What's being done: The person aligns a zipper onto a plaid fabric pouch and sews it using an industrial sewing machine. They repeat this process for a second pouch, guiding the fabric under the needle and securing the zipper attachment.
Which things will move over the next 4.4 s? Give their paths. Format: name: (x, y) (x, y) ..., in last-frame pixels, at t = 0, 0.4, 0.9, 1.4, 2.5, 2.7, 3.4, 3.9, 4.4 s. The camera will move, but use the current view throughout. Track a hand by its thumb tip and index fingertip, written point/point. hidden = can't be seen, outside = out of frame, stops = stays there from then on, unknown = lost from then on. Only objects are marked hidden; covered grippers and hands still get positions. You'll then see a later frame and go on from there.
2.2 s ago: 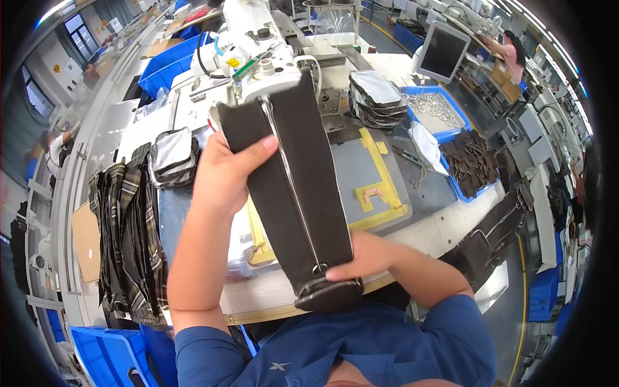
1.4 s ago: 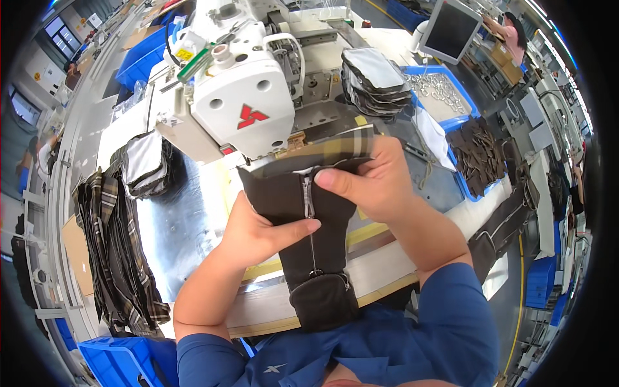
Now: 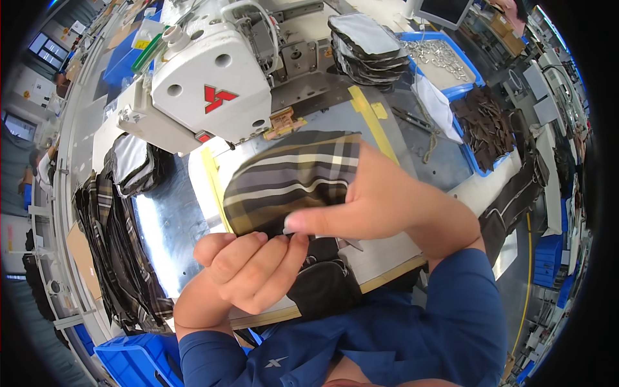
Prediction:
long dark zippered bag panel with plaid lining: (300, 218) (304, 220) (298, 216) (294, 238) (287, 251) (284, 256) (287, 262) (291, 268) (292, 269)
left hand: (283, 248)/(300, 241) (285, 254)/(306, 255) (292, 252)/(301, 258) (274, 262)/(287, 268) (286, 286)/(290, 272) (299, 309)/(272, 284) (272, 276)/(271, 274) (286, 278)/(280, 277) (263, 309)/(278, 245)
right hand: (297, 228)/(268, 167) (302, 238)/(284, 206) (292, 227)/(276, 200) (327, 217)/(299, 203) (315, 261)/(308, 251) (319, 274)/(314, 264) (321, 279)/(314, 272) (321, 279)/(314, 274) (310, 254)/(304, 249)

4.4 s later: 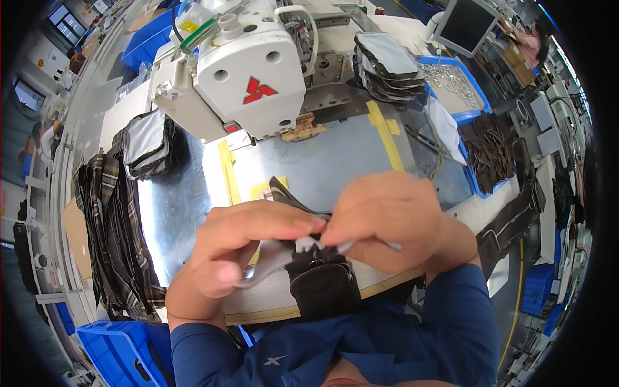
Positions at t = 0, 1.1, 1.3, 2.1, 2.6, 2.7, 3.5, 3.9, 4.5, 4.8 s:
long dark zippered bag panel with plaid lining: (314, 259) (310, 259) (312, 263) (310, 263) (314, 242) (316, 243) (316, 231) (326, 222) (327, 218) (328, 214)
left hand: (285, 296)/(302, 235) (308, 261)/(319, 237) (309, 258)/(318, 234) (306, 255)/(318, 224) (310, 266)/(325, 252) (310, 266)/(321, 259) (302, 167)/(298, 160) (312, 180)/(287, 149) (321, 205)/(307, 151) (320, 210)/(309, 155)
right hand: (329, 247)/(328, 241) (344, 264)/(338, 247) (340, 263)/(334, 247) (338, 253)/(332, 242) (339, 283)/(342, 272) (350, 279)/(351, 267) (319, 173)/(312, 170) (318, 153)/(336, 154) (320, 154)/(336, 155) (323, 163)/(330, 133)

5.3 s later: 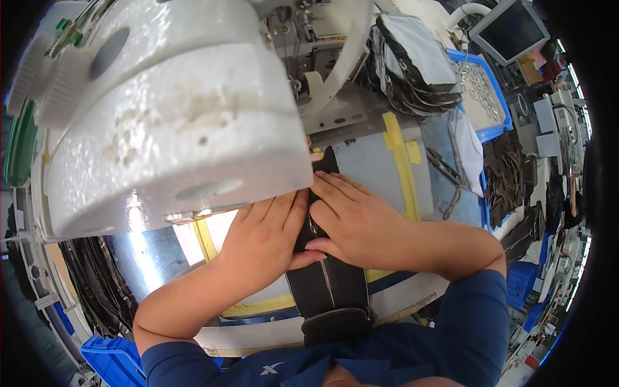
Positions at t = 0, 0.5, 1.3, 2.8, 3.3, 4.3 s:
long dark zippered bag panel with plaid lining: (324, 263) (325, 265) (323, 256) (326, 264) (324, 260) (308, 265)
small brown fabric tab: hidden hidden hidden (299, 187) (302, 182) (287, 180)
left hand: (311, 258)/(303, 189) (311, 255)/(303, 189) (299, 247)/(290, 184) (319, 254)/(317, 217) (313, 247)/(300, 195) (299, 239)/(278, 189)
right hand: (316, 246)/(317, 202) (315, 246)/(313, 196) (459, 127)/(461, 124) (319, 199)/(312, 185) (321, 200)/(309, 185) (307, 206)/(303, 188)

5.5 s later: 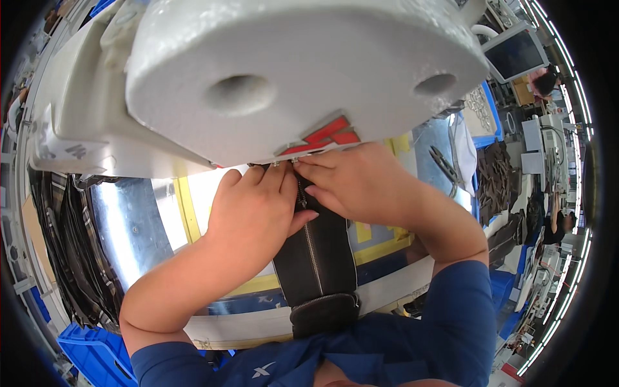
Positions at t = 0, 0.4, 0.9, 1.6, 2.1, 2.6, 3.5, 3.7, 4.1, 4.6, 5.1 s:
long dark zippered bag panel with plaid lining: (312, 247) (313, 247) (324, 240) (331, 233) (334, 243) (334, 243) (333, 244) (333, 243) (334, 245) (332, 241) (313, 247)
small brown fabric tab: hidden hidden hidden (320, 164) (322, 161) (324, 168) (321, 157) (324, 153) (321, 157) (317, 161) (293, 160)
left hand: (301, 217)/(285, 173) (298, 219)/(287, 171) (306, 221)/(304, 170) (317, 228)/(320, 188) (323, 228)/(326, 177) (322, 230)/(320, 176) (320, 228)/(320, 167) (321, 229)/(317, 168) (321, 227)/(317, 169) (314, 223)/(314, 170) (304, 206)/(290, 167)
right hand: (315, 191)/(304, 169) (309, 193)/(301, 171) (431, 109)/(426, 104) (475, 102)/(477, 101) (342, 172)/(342, 165) (340, 171)/(331, 162) (339, 171)/(330, 155) (344, 181)/(327, 157) (343, 181)/(328, 157) (337, 171)/(329, 158) (316, 169)/(310, 159)

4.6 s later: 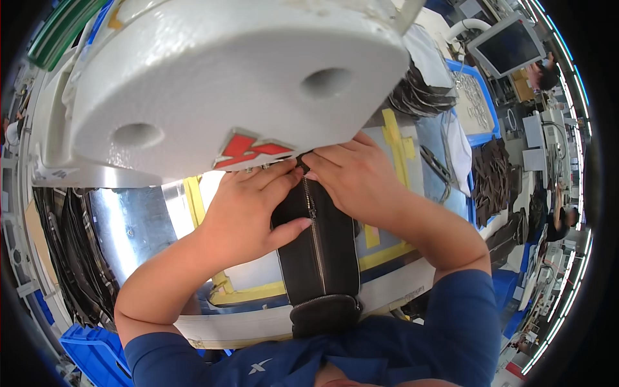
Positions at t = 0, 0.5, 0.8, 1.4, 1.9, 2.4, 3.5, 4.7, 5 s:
long dark zippered bag panel with plaid lining: (317, 244) (294, 252) (289, 252) (291, 249) (293, 253) (297, 259) (297, 257) (297, 240) (297, 240)
small brown fabric tab: (302, 164) (278, 164) hidden hidden hidden hidden hidden hidden hidden
left hand: (299, 226)/(298, 173) (288, 209)/(274, 171) (286, 209)/(271, 174) (288, 217)/(273, 169) (296, 238)/(271, 166) (300, 247)/(266, 166) (294, 240)/(271, 165) (120, 179)/(108, 163) (272, 220)/(267, 196)
right hand: (321, 174)/(313, 161) (301, 172)/(295, 162) (298, 172)/(293, 164) (296, 182)/(294, 164) (288, 213)/(290, 163) (286, 217)/(290, 160) (286, 215)/(288, 159) (351, 129)/(366, 127) (426, 80)/(431, 78)

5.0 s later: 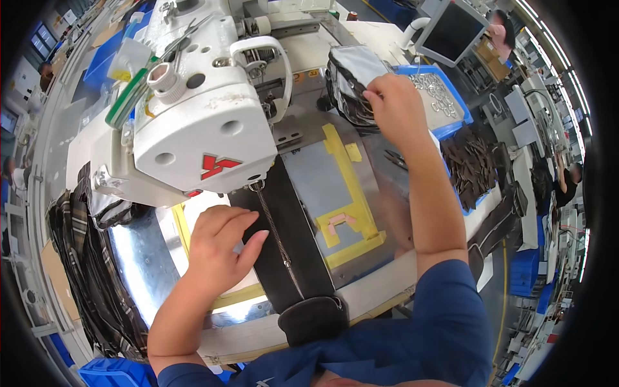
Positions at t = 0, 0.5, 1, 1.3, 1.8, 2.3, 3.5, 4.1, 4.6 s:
small zippered pouch with white lining: (360, 72) (244, 242) (255, 247) (262, 253) (266, 252) (266, 254) (270, 257) (266, 238) (264, 223)
left hand: (260, 235)/(251, 215) (261, 270)/(222, 220) (243, 236)/(234, 222) (244, 240)/(244, 231) (251, 244)/(248, 233) (255, 246)/(253, 236) (255, 241)/(256, 237) (240, 201)/(235, 199) (232, 195)/(229, 182)
right hand: (370, 92)/(375, 88) (293, 235)/(281, 217) (278, 226)/(270, 220) (274, 235)/(267, 225) (276, 237)/(274, 229) (277, 239)/(278, 235) (272, 234)/(270, 230) (265, 196)/(269, 193) (265, 173)/(274, 172)

